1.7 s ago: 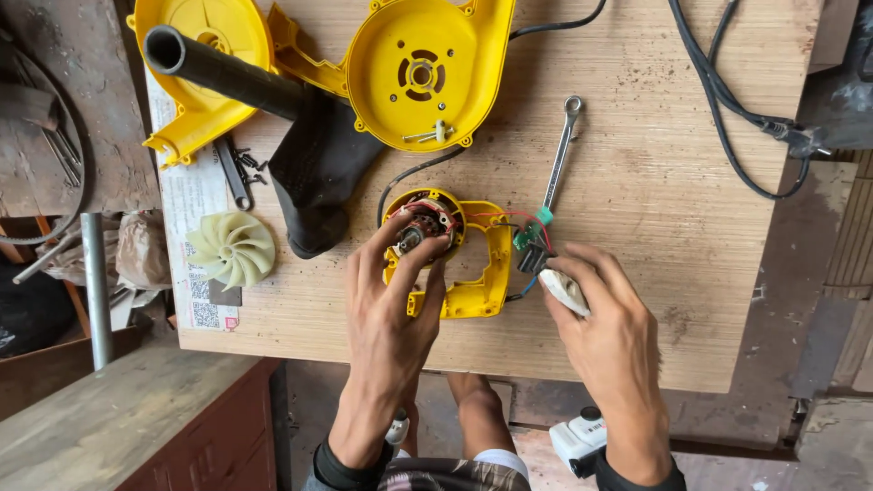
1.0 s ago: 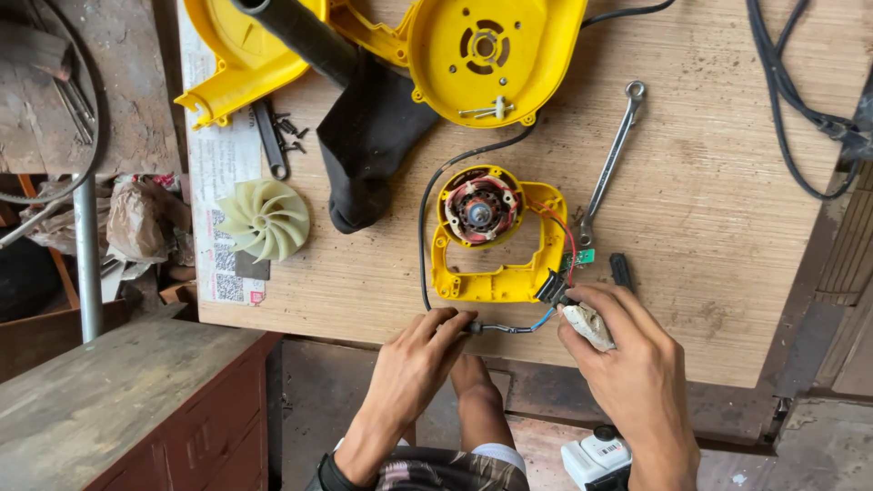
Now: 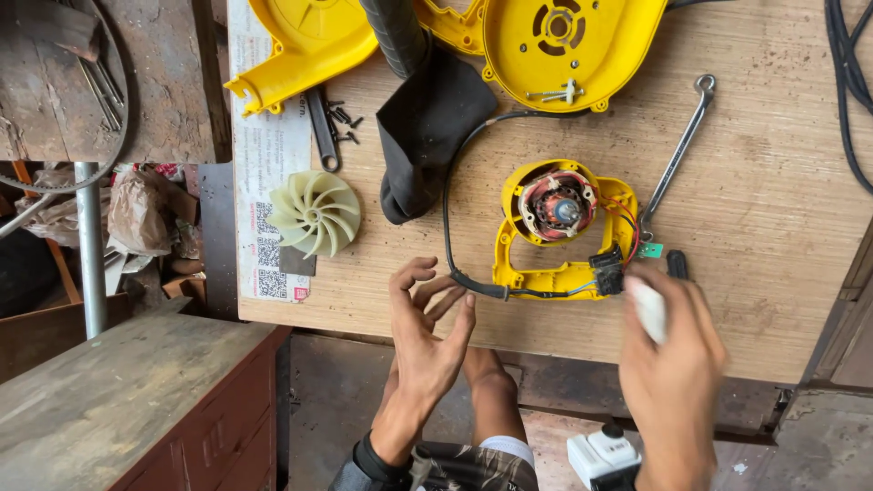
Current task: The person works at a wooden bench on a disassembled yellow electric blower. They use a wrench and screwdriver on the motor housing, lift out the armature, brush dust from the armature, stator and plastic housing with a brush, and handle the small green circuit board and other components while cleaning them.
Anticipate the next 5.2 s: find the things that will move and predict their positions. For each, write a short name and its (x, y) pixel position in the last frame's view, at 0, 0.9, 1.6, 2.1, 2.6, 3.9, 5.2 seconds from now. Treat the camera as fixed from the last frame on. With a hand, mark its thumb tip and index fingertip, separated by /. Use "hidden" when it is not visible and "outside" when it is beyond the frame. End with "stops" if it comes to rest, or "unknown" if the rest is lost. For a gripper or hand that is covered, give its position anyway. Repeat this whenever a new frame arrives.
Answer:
yellow blower motor housing with motor and wiring: (563, 228) (554, 234) (576, 233) (565, 232) (559, 233) (547, 215) (548, 218)
white-handled brush: (647, 307) (589, 363) (757, 269) (702, 232) (675, 235) (668, 191) (699, 222)
black power cord: (450, 170) (439, 188) (467, 165) (446, 170) stops
left hand: (472, 301)/(433, 266) (487, 288)/(490, 283) (469, 292)/(480, 312) (430, 287)/(467, 301) (424, 296)/(405, 306) (582, 259)/(557, 259) (584, 249)/(565, 245)
right hand: (636, 291)/(649, 279) (579, 328)/(590, 325) (727, 253)/(766, 252) (670, 232)/(723, 212) (651, 237)/(691, 217) (649, 195)/(667, 188) (669, 237)/(680, 228)

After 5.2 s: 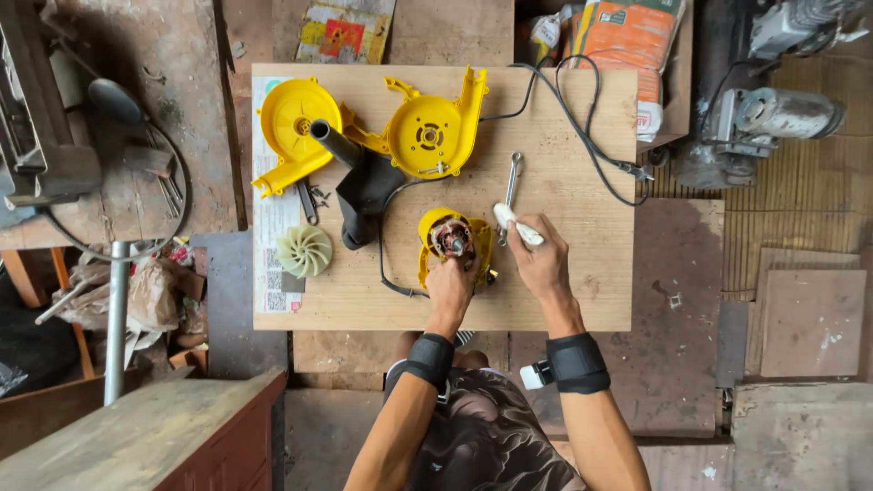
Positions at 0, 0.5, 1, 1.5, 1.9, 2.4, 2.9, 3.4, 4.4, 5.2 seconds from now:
yellow blower motor housing with motor and wiring: (452, 243) (455, 250) (450, 255) (455, 275) (441, 277) (437, 279) (440, 277) (444, 269) stops
white-handled brush: (516, 225) (513, 240) (539, 267) (534, 271) (527, 253) (523, 263) (527, 249) (530, 243) (536, 241) (532, 248)
left hand: (478, 260)/(469, 262) (479, 268)/(464, 276) (475, 277)/(469, 272) (452, 275)/(449, 263) (444, 259)/(438, 232) (451, 252)/(449, 237) (447, 268)/(440, 224) stops
right hand: (505, 235)/(510, 230) (506, 244)/(514, 235) (526, 267)/(528, 244) (468, 266)/(450, 242) (471, 252)/(452, 237) (465, 252)/(451, 238) (469, 252)/(455, 237) (449, 245)/(462, 238) (453, 245)/(465, 234) (443, 248)/(464, 243)

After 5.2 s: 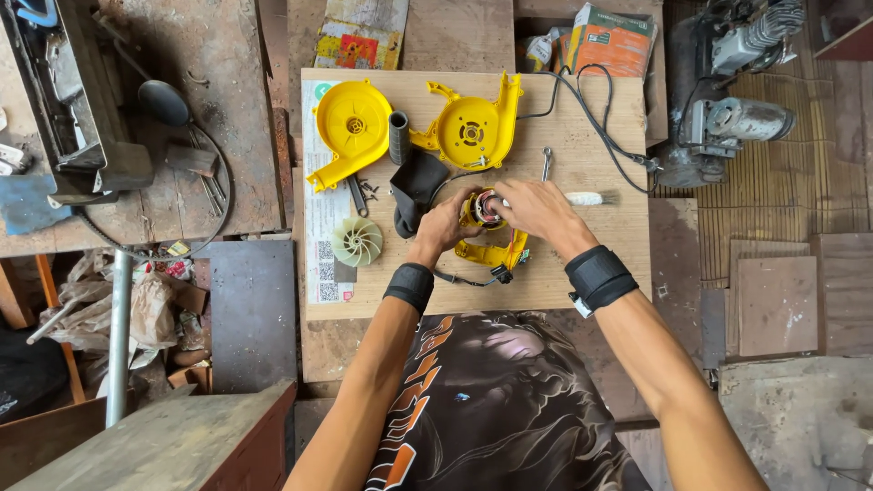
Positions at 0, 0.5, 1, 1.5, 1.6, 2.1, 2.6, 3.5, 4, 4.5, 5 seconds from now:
yellow blower motor housing with motor and wiring: (488, 225) (477, 223) (488, 224) (490, 226) (490, 227) (490, 226) (490, 229) (514, 231) (519, 217) (517, 220) (514, 222)
white-handled brush: (573, 198) (559, 192) (572, 197) (573, 200) (571, 200) (572, 204) (569, 204) (618, 227) (570, 234) (554, 226) (557, 224)
left hand: (480, 234)/(477, 189) (472, 232)/(467, 185) (481, 233)/(478, 188) (481, 234)/(478, 188) (482, 235)/(478, 188) (482, 235)/(477, 187) (477, 235)/(475, 188) (513, 207)/(505, 199) (530, 199)/(529, 187) (530, 197)/(524, 190) (519, 196)/(512, 190)
right hand: (491, 203)/(506, 201) (489, 201)/(493, 196) (496, 202)/(506, 199) (494, 202)/(509, 199) (494, 202)/(509, 200) (497, 207)/(501, 198) (492, 207)/(498, 202) (576, 194)/(571, 181) (507, 233)/(525, 185) (504, 228)/(512, 179) (504, 230)/(514, 181)

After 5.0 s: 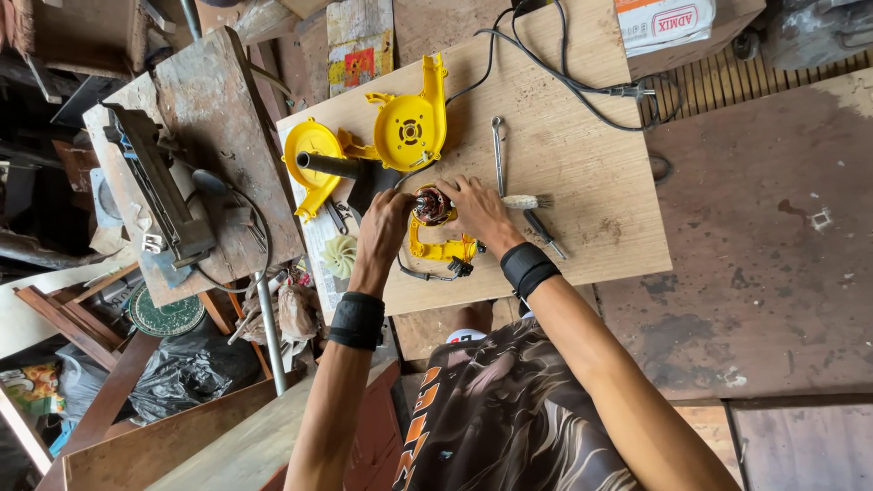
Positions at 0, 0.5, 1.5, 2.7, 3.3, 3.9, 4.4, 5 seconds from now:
white-handled brush: (516, 202) (514, 204) (515, 207) (515, 207) (518, 209) (518, 207) (518, 205) (431, 192)
right hand: (447, 229)/(438, 178) (445, 232)/(435, 180) (444, 234)/(434, 182) (445, 233)/(434, 182) (454, 228)/(435, 182) (452, 229)/(436, 183) (460, 223)/(441, 182) (422, 200)/(428, 189)

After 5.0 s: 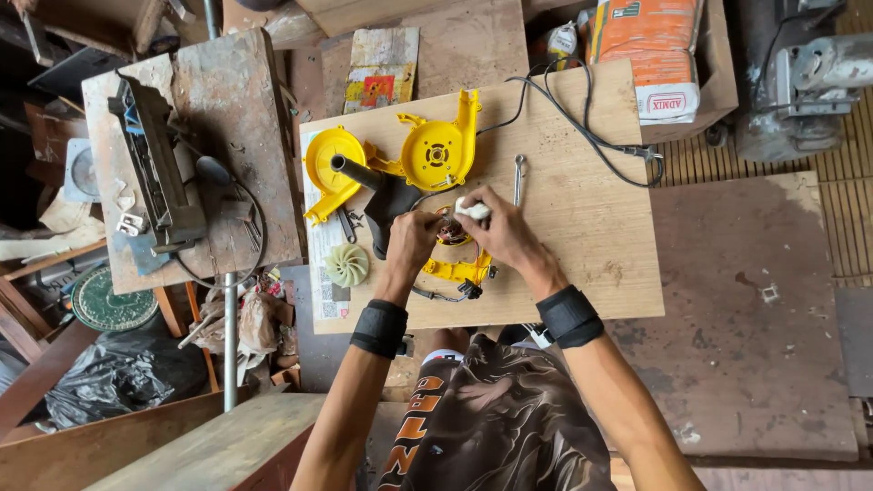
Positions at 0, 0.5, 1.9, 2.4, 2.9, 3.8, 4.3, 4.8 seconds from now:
white-handled brush: (471, 210) (473, 216) (457, 249) (441, 251) (427, 261) (416, 277) (417, 293) (413, 284)
left hand: (444, 223)/(440, 217) (440, 225)/(438, 224) (437, 223)/(442, 222) (447, 222)/(442, 220) (453, 227)/(446, 219) (459, 218)/(460, 213) stops
right hand: (461, 216)/(467, 206) (468, 213)/(471, 206) (449, 253)/(454, 240) (438, 271)/(433, 263) (421, 282)/(422, 280) (418, 284)/(409, 269) (430, 289)/(417, 270) (415, 281)/(416, 273)

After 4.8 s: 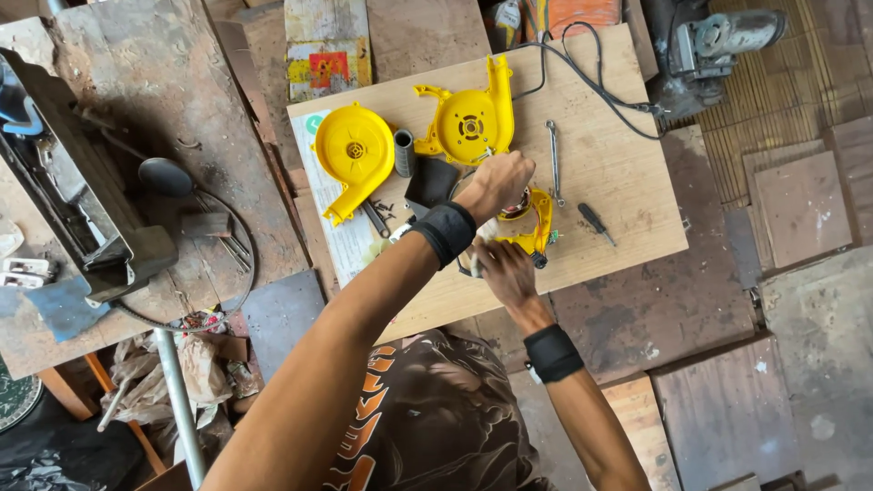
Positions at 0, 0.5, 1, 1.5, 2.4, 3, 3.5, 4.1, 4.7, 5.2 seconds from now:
yellow blower motor housing with motor and wiring: (522, 218) (521, 217) (520, 217) (544, 210) (551, 198) (568, 186) (563, 185) (557, 176) (556, 181) (525, 204)
white-handled brush: (476, 256) (516, 245) (566, 229) (592, 197) (545, 171) (576, 188) (571, 138) (539, 126) (589, 168) (581, 220)
left hand: (514, 183)/(516, 176) (514, 181)/(516, 176) (515, 179)/(512, 178) (519, 184)/(517, 183) (537, 190)/(543, 177) (552, 176)/(549, 167) (545, 176)/(542, 166) (542, 176)/(542, 163) (544, 179)/(537, 166) (551, 224)/(542, 221)
right hand: (474, 253)/(481, 244) (511, 260)/(510, 249) (557, 243)/(559, 230) (586, 210)/(588, 196) (555, 193)/(547, 172) (580, 199)/(575, 185) (583, 140)/(565, 147) (554, 121)/(538, 138) (582, 172)/(585, 179) (568, 217)/(567, 209)

